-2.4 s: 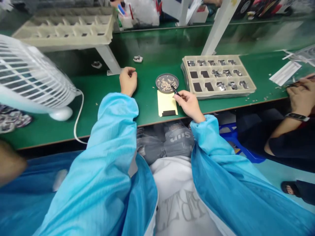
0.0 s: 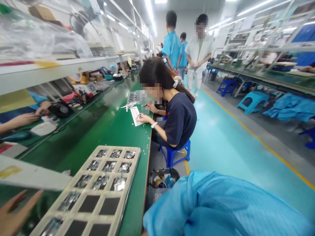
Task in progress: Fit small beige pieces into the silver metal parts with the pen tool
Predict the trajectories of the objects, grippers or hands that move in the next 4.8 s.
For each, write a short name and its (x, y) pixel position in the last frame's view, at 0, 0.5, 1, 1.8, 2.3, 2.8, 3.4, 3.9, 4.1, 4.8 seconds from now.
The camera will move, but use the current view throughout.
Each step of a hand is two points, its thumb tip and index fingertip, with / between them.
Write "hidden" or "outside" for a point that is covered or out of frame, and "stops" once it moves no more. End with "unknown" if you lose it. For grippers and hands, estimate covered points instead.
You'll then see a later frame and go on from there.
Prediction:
small pinkish silver casing: hidden hidden (33, 208) outside outside outside outside outside outside outside

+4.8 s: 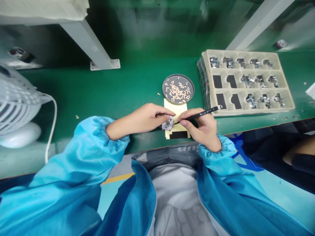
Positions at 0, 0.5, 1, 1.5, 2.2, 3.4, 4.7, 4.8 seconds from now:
black pen-like tweezers: (198, 115) (196, 117) (201, 118) (270, 94) (204, 110) (195, 102) stops
small pinkish silver casing: (168, 123) (167, 124) (168, 123) (170, 113) (171, 108) (175, 105) (176, 109) (177, 109)
small silver electronic module: (251, 101) (251, 101) (251, 101) (253, 99) (182, 111) (176, 107) (176, 110) (177, 110)
left hand: (171, 118)/(176, 118) (169, 117)/(176, 118) (170, 116)/(175, 116) (179, 115)/(176, 103) (170, 103)/(174, 101) (175, 114)/(179, 97) (178, 116)/(180, 101) (178, 113)/(180, 103)
right hand: (181, 122)/(182, 119) (178, 126)/(179, 121) (188, 126)/(187, 124) (256, 100)/(258, 99) (184, 115)/(185, 112) (180, 106)/(183, 116) (177, 111)/(180, 107) (177, 110)/(180, 106)

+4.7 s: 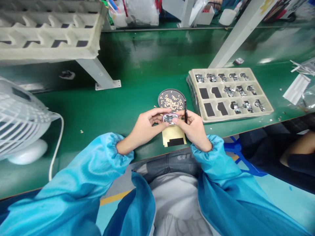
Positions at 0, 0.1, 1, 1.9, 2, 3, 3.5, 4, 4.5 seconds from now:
black pen-like tweezers: (186, 112) (186, 112) (182, 116) (171, 115) (171, 112) (178, 101) (179, 111) (181, 122) (179, 123)
small pinkish silver casing: (170, 119) (171, 119) (169, 121) (159, 118) (159, 117) (156, 110) (161, 113) (140, 64) (138, 60)
small silver electronic module: (171, 119) (171, 119) (169, 121) (161, 118) (161, 117) (158, 110) (163, 114) (141, 64) (138, 60)
left hand: (172, 124)/(173, 112) (171, 122)/(173, 113) (172, 123)/(172, 117) (164, 119)/(168, 116) (162, 118)/(166, 118) (158, 110)/(159, 103) (159, 112)/(163, 107) (145, 70)/(140, 63) (78, 37)/(103, 48)
right hand: (171, 120)/(174, 116) (171, 120)/(174, 116) (169, 121)/(174, 119) (168, 117)/(167, 116) (166, 117)/(167, 116) (176, 102)/(173, 99) (173, 113)/(171, 111) (175, 121)/(172, 123) (174, 123)/(170, 125)

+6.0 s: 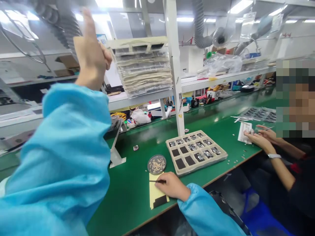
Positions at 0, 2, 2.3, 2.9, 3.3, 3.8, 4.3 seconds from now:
left hand: (83, 21)/(109, 65) (147, 150)/(148, 151) (143, 149)/(144, 150) (149, 154)/(149, 153) (148, 154)/(149, 152) (149, 152)/(149, 152) (149, 152)/(148, 152)
right hand: (157, 185)/(157, 187) (154, 189)/(156, 184) (155, 186)/(156, 184) stops

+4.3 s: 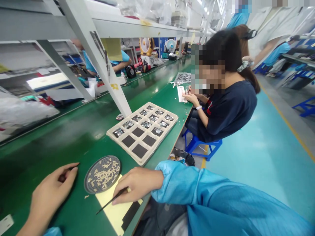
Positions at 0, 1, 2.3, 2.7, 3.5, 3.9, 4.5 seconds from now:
black pen-like tweezers: (113, 200) (112, 200) (115, 197) (120, 189) (115, 187) (118, 191) (120, 190)
small pinkish silver casing: (120, 117) (120, 117) (120, 117) (108, 126) (39, 204) (25, 232) outside
left hand: (75, 167)/(77, 167) (76, 168)/(77, 167) (77, 165)/(77, 164) (114, 128)/(106, 125) (56, 199)/(39, 197) (73, 198)/(54, 190) (87, 200)/(88, 190)
right hand: (111, 212)/(113, 199) (111, 210)/(114, 200) (114, 205)/(114, 201) (109, 202)/(123, 196) (109, 207)/(129, 195) (111, 206)/(118, 195) (112, 206)/(117, 196)

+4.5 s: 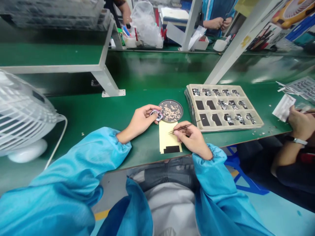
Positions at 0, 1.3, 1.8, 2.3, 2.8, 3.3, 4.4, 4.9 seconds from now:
black pen-like tweezers: (181, 128) (186, 128) (186, 128) (187, 128) (190, 127) (187, 128) (185, 136) (184, 137)
small pinkish silver casing: (157, 115) (163, 129) (163, 128) (163, 129) (162, 130) (162, 130) (160, 131) (162, 133)
left hand: (160, 115)/(161, 110) (165, 128)/(170, 125) (165, 128)/(170, 123) (166, 128)/(172, 123) (166, 129)/(171, 123) (167, 129)/(173, 123) (167, 134)/(170, 128) (166, 135)/(173, 128)
right hand: (173, 132)/(174, 130) (174, 130)/(175, 130) (174, 131)/(173, 129) (174, 130)/(173, 130) (177, 130)/(176, 129) (175, 131)/(175, 130) (171, 143)/(173, 142) (172, 143)/(174, 142)

